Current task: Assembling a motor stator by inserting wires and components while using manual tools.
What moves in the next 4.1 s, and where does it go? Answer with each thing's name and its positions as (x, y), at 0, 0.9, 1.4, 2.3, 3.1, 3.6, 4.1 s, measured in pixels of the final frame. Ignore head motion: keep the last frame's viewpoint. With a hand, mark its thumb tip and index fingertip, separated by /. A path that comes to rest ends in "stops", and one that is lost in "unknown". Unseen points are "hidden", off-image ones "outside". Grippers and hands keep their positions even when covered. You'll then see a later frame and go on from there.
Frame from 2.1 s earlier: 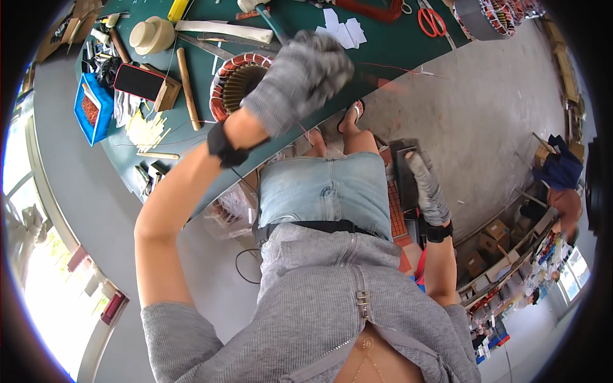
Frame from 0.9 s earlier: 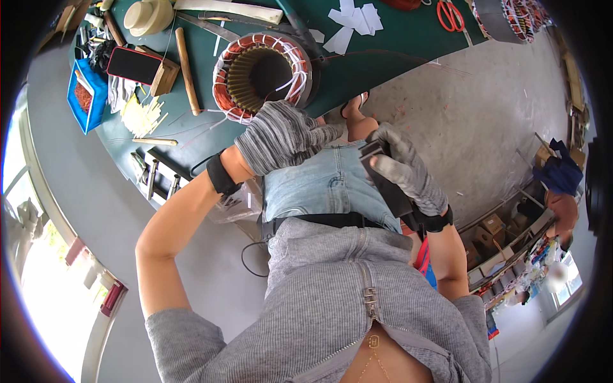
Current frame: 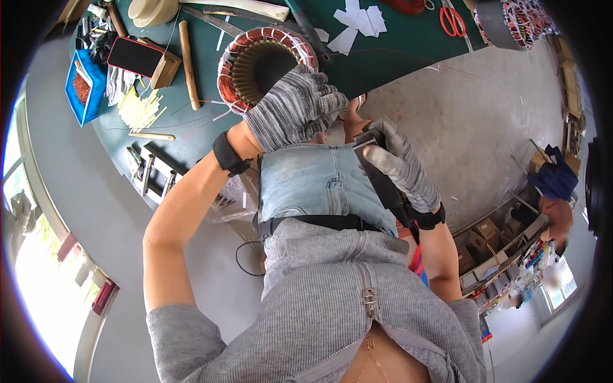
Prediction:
black handheld wire stripping tool: (383, 178) (365, 166) (374, 174) (366, 148) (374, 156) (378, 173) (377, 175)
right hand: (366, 151)/(366, 141) (348, 134)/(353, 136) (364, 129)/(351, 132) (350, 130)/(356, 120) (355, 133)/(364, 126) (369, 128)/(352, 134) (369, 128)/(349, 136)

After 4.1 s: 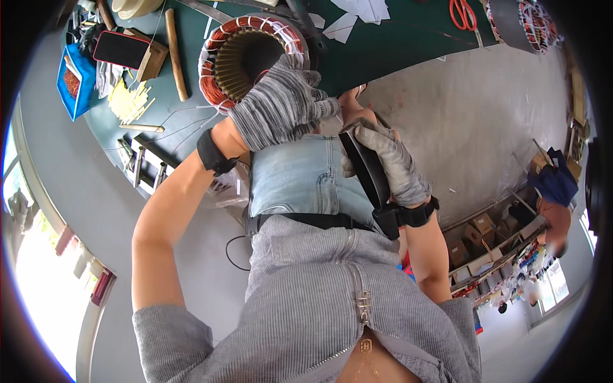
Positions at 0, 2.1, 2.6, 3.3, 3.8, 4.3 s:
black handheld wire stripping tool: (368, 172) (405, 144) (401, 176) (358, 157) (370, 163) (360, 158)
left hand: (310, 123)/(336, 100) (319, 34)/(323, 14) (326, 120)/(347, 102) (308, 108)/(323, 93) (304, 108)/(319, 93) (305, 106)/(316, 92)
right hand: (361, 121)/(340, 128) (411, 112)/(404, 108) (404, 138)/(397, 133) (339, 122)/(348, 117) (344, 117)/(349, 118) (344, 109)/(338, 119)

